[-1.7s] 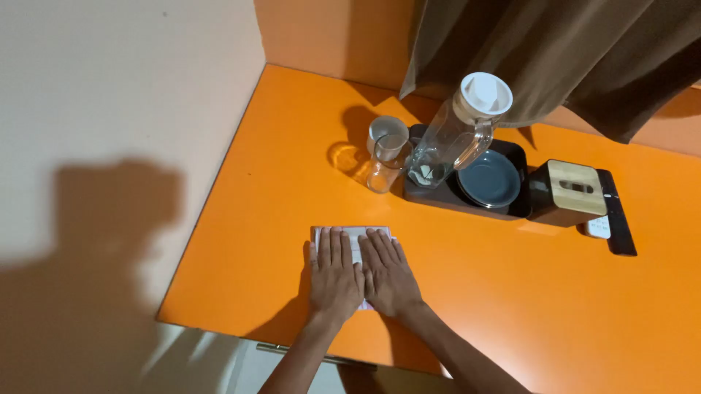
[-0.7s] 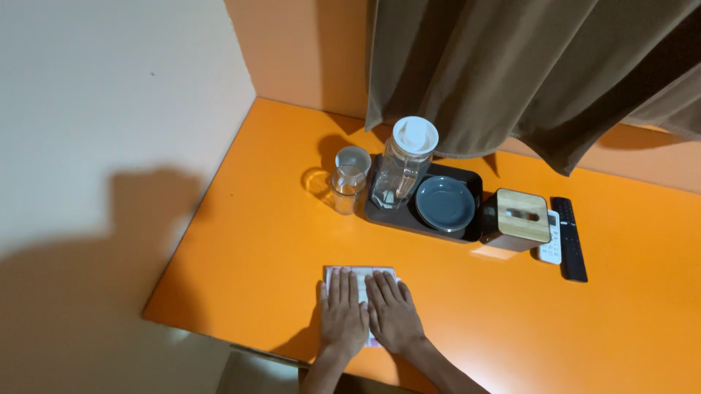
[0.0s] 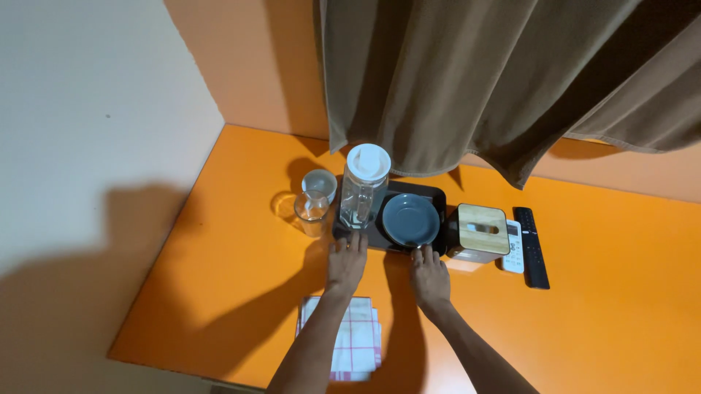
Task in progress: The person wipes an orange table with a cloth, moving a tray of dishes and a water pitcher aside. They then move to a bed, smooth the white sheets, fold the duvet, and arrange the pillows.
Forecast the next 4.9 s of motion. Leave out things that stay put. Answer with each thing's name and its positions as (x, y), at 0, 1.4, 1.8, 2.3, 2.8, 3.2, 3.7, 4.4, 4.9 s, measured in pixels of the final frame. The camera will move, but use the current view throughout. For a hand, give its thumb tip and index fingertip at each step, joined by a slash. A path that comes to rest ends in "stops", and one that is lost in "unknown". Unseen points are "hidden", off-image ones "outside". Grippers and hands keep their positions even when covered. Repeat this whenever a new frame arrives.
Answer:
white and pink checked cloth: (344, 337) (344, 337) (344, 337) (344, 337) (344, 337) (344, 337) (326, 353) (301, 286) (306, 212)
dark tray with pitcher and dishes: (390, 217) (392, 243) (376, 257) (317, 285) (305, 296) (271, 301) (215, 114) stops
left hand: (357, 253)/(360, 235) (354, 280)/(356, 272) (342, 289)/(342, 285) (286, 318)/(285, 311) (273, 331)/(272, 319) (245, 344)/(241, 332) (347, 332)/(336, 305) (332, 294)/(323, 271) (332, 243)/(324, 225)
right hand: (416, 266)/(418, 249) (416, 288)/(411, 275) (403, 299)/(399, 291) (354, 321)/(343, 301) (340, 336)/(331, 317) (310, 344)/(301, 318) (343, 330)/(342, 304) (336, 284)/(341, 270) (337, 236)/(341, 225)

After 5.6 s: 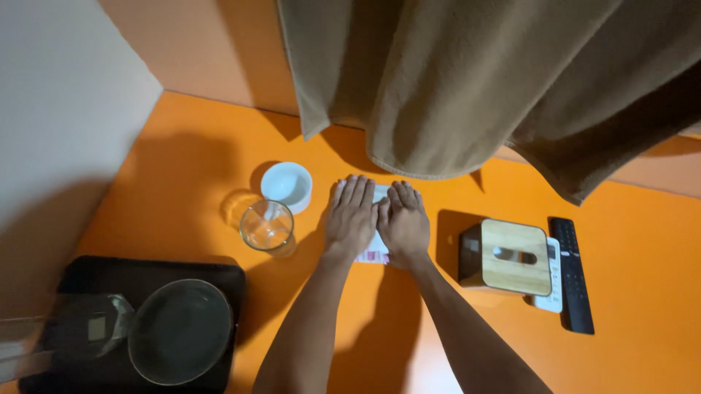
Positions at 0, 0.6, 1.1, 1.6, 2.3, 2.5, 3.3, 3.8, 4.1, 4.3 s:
white and pink checked cloth: (377, 221) (391, 199) (394, 186) (388, 187) (384, 174) (386, 176) (378, 150) (374, 134) (409, 158) (427, 168)
left hand: (377, 206)/(368, 181) (390, 189)/(380, 165) (393, 179)/(385, 156) (386, 183)/(381, 158) (384, 173)/(380, 148) (385, 176)/(381, 152) (379, 156)/(371, 135) (375, 140)/(367, 118) (409, 157)/(402, 133) (427, 165)/(420, 141)
right hand: (386, 201)/(391, 188) (396, 190)/(405, 173) (402, 179)/(411, 163) (396, 181)/(404, 167) (392, 169)/(403, 158) (394, 173)/(404, 161) (387, 153)/(395, 139) (382, 137)/(391, 125) (416, 155)/(427, 141) (434, 163)/(445, 149)

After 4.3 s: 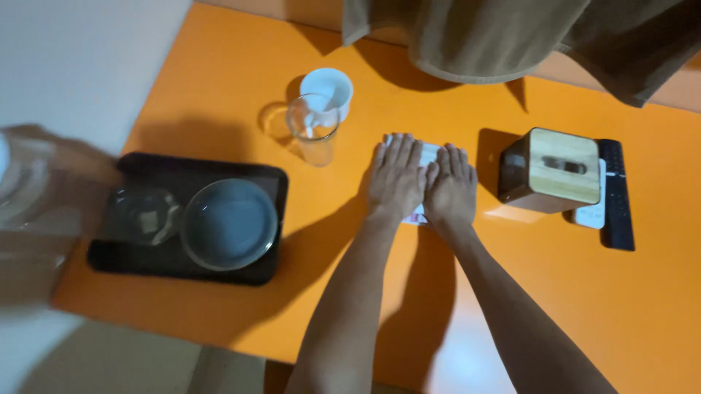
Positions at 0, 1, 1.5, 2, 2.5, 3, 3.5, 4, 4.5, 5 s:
white and pink checked cloth: (424, 181) (481, 287) outside stops
dark tray with pitcher and dishes: (192, 218) (192, 218) (192, 218) outside outside outside outside (326, 328) (301, 260) (274, 279)
left hand: (425, 169)/(416, 141) (472, 244)/(457, 213) (353, 286)/(355, 253) (239, 317)/(242, 276) (244, 313)/(241, 283) (330, 293)/(333, 270) (345, 283)/(345, 264) (343, 245)/(340, 233) (328, 230)/(326, 217) (341, 242)/(330, 203)
right hand: (432, 166)/(444, 149) (478, 243)/(485, 221) (369, 280)/(365, 254) (292, 303)/(303, 292) (309, 309)/(321, 296) (382, 304)/(407, 291) (395, 293)/(414, 284) (387, 254)/(404, 248) (375, 222)/(384, 214) (392, 230)/(392, 198)

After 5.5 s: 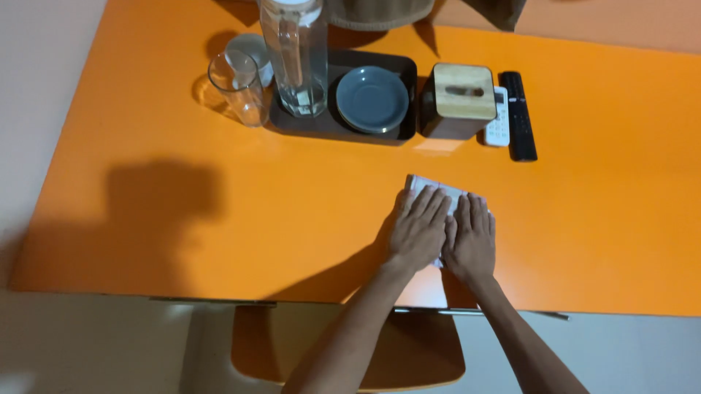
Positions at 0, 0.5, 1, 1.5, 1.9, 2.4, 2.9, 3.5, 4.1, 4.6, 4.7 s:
white and pink checked cloth: (447, 221) (398, 231) (359, 260) (328, 249) (279, 204) (285, 202) (306, 195) (301, 182) (312, 183) (320, 199) (324, 202)
left hand: (445, 223)/(446, 196) (401, 224)/(398, 195) (365, 246)/(357, 218) (348, 240)/(335, 216) (309, 211)/(293, 189) (310, 210)/(294, 189) (321, 206)/(306, 185) (317, 193)/(305, 173) (327, 195)/(312, 176) (331, 202)/(315, 182) (333, 208)/(317, 187)
right hand: (450, 222)/(465, 198) (406, 217)/(420, 192) (369, 238)/(377, 210) (351, 234)/(355, 206) (310, 203)/(311, 178) (311, 204)/(312, 180) (323, 200)/(325, 176) (321, 190)/(324, 168) (329, 192)/(332, 169) (332, 200)/(334, 176) (334, 203)/(335, 179)

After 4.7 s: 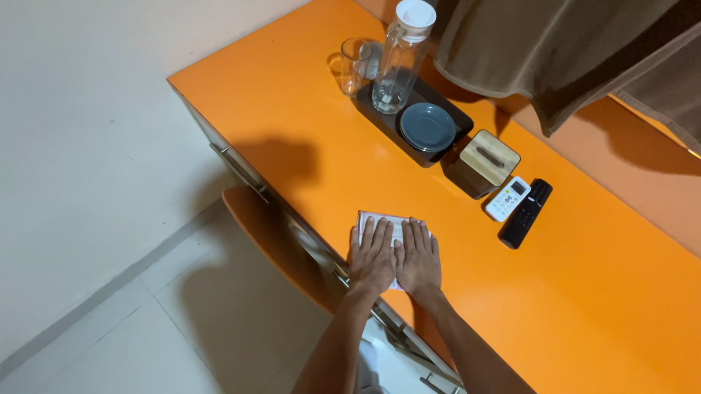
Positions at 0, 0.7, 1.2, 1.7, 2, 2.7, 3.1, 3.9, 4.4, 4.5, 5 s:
white and pink checked cloth: (394, 250) (407, 221) (413, 136) (448, 163) (501, 201) (536, 195) (499, 183) (408, 221) (414, 270) (414, 277) (430, 270)
left hand: (395, 249)/(388, 224) (402, 235)/(399, 209) (403, 169)/(400, 148) (418, 200)/(412, 170) (415, 228)/(402, 198) (414, 221)/(399, 198) (405, 202)/(392, 179) (363, 215)/(365, 200) (369, 239)/(387, 208) (373, 241)/(393, 208) (394, 244)/(415, 217)
right hand: (398, 246)/(408, 224) (405, 232)/(418, 213) (407, 167)/(417, 153) (433, 171)/(437, 151) (457, 207)/(464, 174) (479, 207)/(486, 199) (471, 198)/(463, 186) (412, 217)/(412, 191) (439, 252)/(443, 224) (444, 259)/(449, 230) (444, 260)/(460, 237)

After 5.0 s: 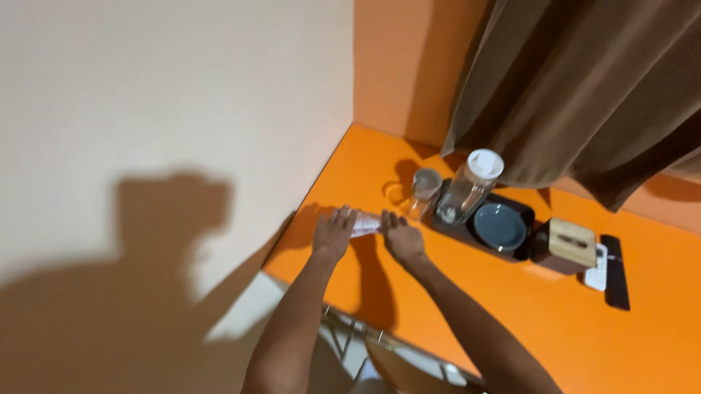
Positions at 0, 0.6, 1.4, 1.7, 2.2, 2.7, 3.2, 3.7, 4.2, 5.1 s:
white and pink checked cloth: (364, 223) (343, 210) (325, 207) (340, 216) (181, 106) (181, 106) (181, 106) (181, 106) hidden hidden
left hand: (345, 235)/(352, 211) (336, 224)/(340, 204) (326, 246)/(331, 219) (340, 240)/(333, 214) (321, 228)/(311, 199) (281, 212)/(266, 185) (169, 215)/(142, 203) (52, 305)/outside outside outside
right hand: (381, 232)/(385, 213) (363, 222)/(372, 206) (337, 246)/(356, 215) (349, 240)/(363, 217) (329, 228)/(341, 200) (286, 216)/(298, 188) (180, 225)/(172, 197) (64, 302)/(40, 281) outside outside

